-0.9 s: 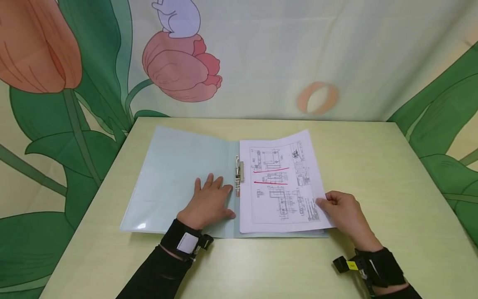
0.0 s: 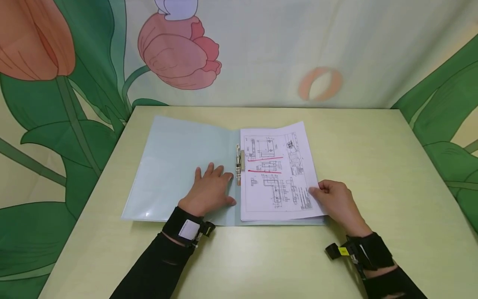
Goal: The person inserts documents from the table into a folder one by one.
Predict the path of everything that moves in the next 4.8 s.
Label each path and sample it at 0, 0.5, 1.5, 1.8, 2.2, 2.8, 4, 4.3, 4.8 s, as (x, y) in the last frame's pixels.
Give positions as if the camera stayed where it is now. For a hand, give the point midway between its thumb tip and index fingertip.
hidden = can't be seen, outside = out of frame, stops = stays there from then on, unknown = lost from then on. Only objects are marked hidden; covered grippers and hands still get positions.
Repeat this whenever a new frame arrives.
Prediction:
technical drawing sheet with red lines: (279, 172) (282, 175) (287, 181) stops
left hand: (233, 187) (232, 188) (233, 151) (240, 143) (245, 146) (242, 169) (235, 176) (233, 180) (235, 184)
right hand: (308, 189) (312, 184) (272, 176) stops

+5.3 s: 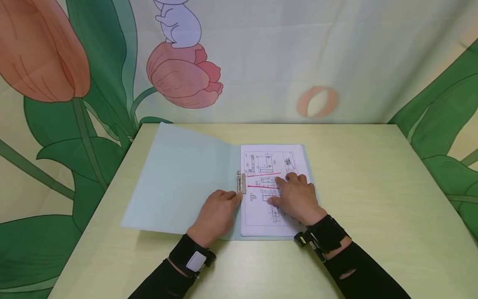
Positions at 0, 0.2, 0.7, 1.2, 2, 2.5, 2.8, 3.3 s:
left hand: (237, 197) (237, 197) (236, 197) (239, 199) (211, 170) (170, 152) (175, 153) unknown
right hand: (270, 190) (270, 190) (270, 189) (271, 190) (281, 188) (298, 186) (310, 188) unknown

